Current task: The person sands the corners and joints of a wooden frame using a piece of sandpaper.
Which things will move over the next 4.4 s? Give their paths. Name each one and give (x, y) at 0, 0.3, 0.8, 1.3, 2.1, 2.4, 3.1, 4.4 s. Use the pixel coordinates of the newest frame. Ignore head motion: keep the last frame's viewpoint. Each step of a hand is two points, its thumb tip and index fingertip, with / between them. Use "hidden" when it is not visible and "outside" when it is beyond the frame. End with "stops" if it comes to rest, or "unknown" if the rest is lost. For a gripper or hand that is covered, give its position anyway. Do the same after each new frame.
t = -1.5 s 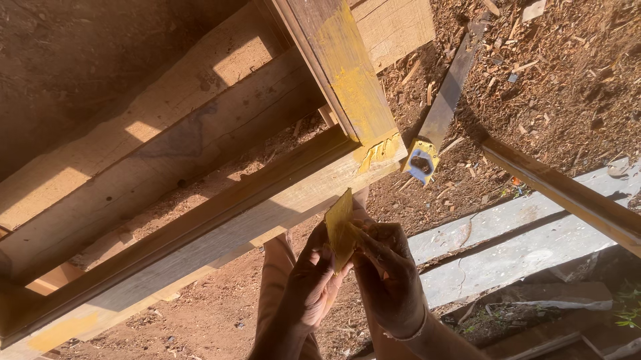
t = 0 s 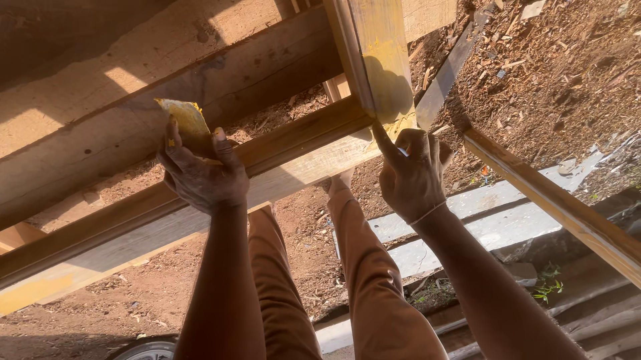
right hand: (392, 163)/(379, 125) (396, 153)/(377, 125) (394, 152)/(370, 123) (379, 190)/(367, 154) (396, 166)/(391, 128) (386, 168)/(379, 126) (400, 169)/(386, 136) (393, 171)/(380, 134)

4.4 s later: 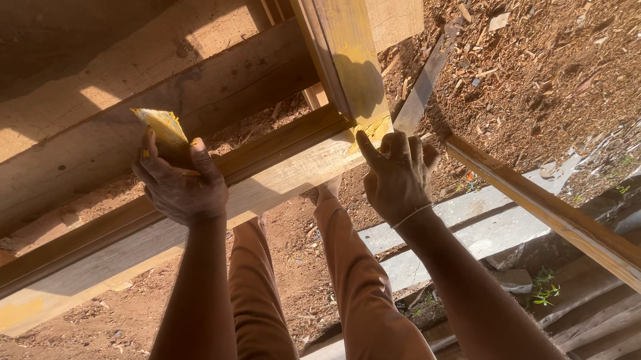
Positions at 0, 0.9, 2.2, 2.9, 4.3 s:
flat yellow-coated scraper card: (166, 137) (165, 135) (382, 133) (355, 158) (327, 248)
left hand: (195, 141)/(149, 132) (194, 143)/(148, 133) (181, 167)/(151, 158) (174, 166)/(144, 157) (186, 304)/(185, 300)
right hand: (375, 170)/(359, 133) (377, 171)/(360, 138) (379, 148)/(383, 128) (345, 169)/(343, 151) (332, 264)/(323, 233)

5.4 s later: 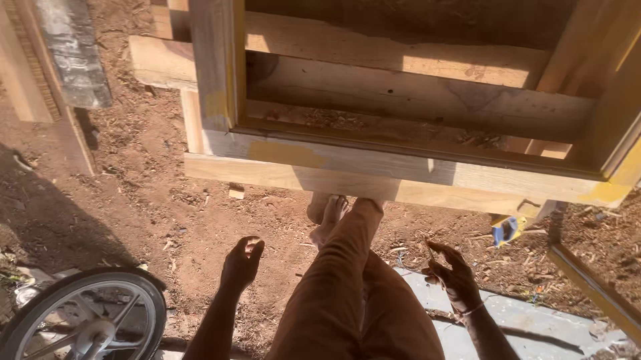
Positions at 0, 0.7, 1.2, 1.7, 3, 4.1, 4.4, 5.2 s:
flat yellow-coated scraper card: (433, 257) (300, 271) (290, 290) (320, 177) (430, 95) (381, 88) (337, 110) (256, 229)
left hand: (260, 241)/(254, 237) (173, 239)/(166, 229) (329, 16)/outside (391, 8)/outside (475, 33)/(450, 24) (407, 18)/outside (414, 10)/outside (442, 32)/(424, 3)
right hand: (431, 263)/(429, 245) (315, 274)/(302, 255) (323, 208)/(332, 205) (340, 183)/(335, 167) (416, 111)/(430, 93) (385, 94)/(376, 80) (353, 112)/(341, 97) (269, 229)/(255, 213)

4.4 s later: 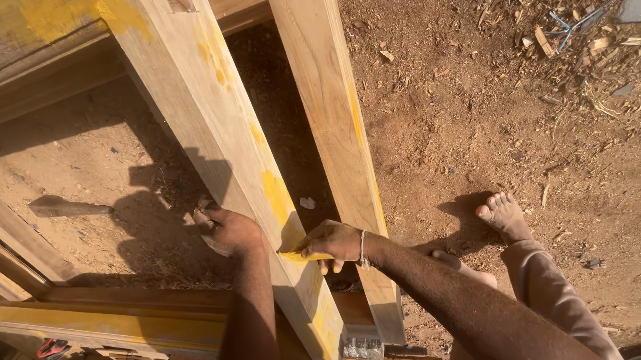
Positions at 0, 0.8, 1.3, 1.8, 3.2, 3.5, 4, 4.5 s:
flat yellow-coated scraper card: (304, 256) (464, 308) (399, 312) (488, 311) outside outside outside (416, 15)
left hand: (201, 207)/(197, 205) (199, 185)/(199, 169) (234, 238)/(219, 212) (265, 259)/(251, 249) outside/(64, 135) outside/(74, 128) outside/(71, 136) outside/(55, 130)
right hand: (311, 230)/(301, 233) (469, 301)/(451, 288) (408, 308)/(392, 296) (503, 315)/(479, 287) outside outside/(400, 8) outside outside/(385, 41)

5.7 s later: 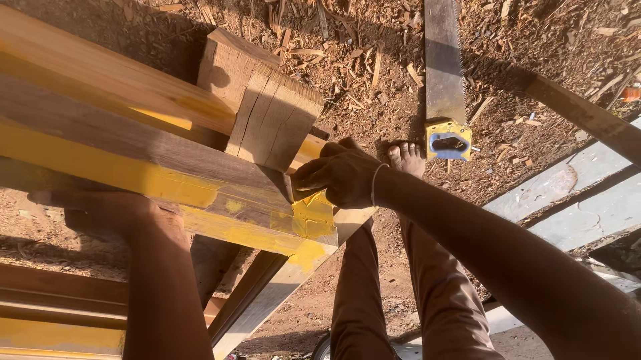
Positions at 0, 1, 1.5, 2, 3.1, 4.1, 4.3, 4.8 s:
flat yellow-coated scraper card: (301, 189) (348, 245) (322, 149) hidden (322, 195) (318, 212) (335, 215) (327, 190)
left hand: (29, 204)/(76, 170) (30, 208)/(65, 185) (9, 178)/(52, 158) (12, 163)/(44, 154) (38, 182)/(64, 174) (33, 188)/(64, 171) (38, 193)/(71, 176) (36, 196)/(76, 173)
right hand: (336, 186)/(304, 187) (370, 247)/(338, 229) (345, 172)/(326, 164) (379, 192)/(377, 176) (330, 202)/(316, 192) (354, 242)/(325, 203) (377, 223)/(326, 211) (362, 190)/(324, 196)

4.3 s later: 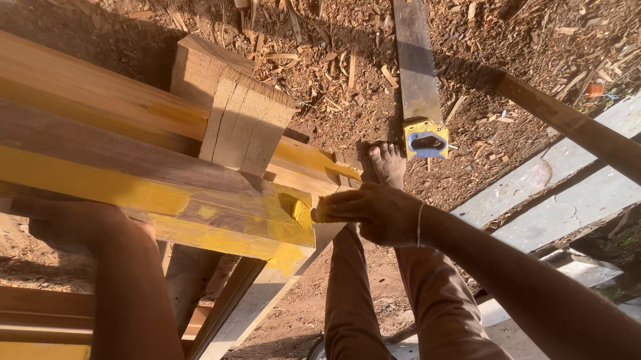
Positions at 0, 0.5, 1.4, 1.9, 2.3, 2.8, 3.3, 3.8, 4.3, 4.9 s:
flat yellow-coated scraper card: (320, 214) (312, 190) (294, 182) (347, 204) (334, 264) (301, 228) (238, 204) (264, 227) (282, 244) (290, 213)
left hand: (14, 203)/(49, 184) (10, 206)/(53, 181) outside/(57, 182) outside/(49, 180) outside/(44, 171) outside/(36, 170) outside outside outside (228, 133)/(170, 97)
right hand: (362, 220)/(311, 210) (347, 188)/(310, 195) (303, 182)/(292, 180) (362, 209)/(337, 202) (346, 276)/(334, 246) (318, 229)/(292, 230) (266, 196)/(278, 201) (313, 198)/(313, 196) (297, 231)/(276, 231) (300, 238)/(285, 223)

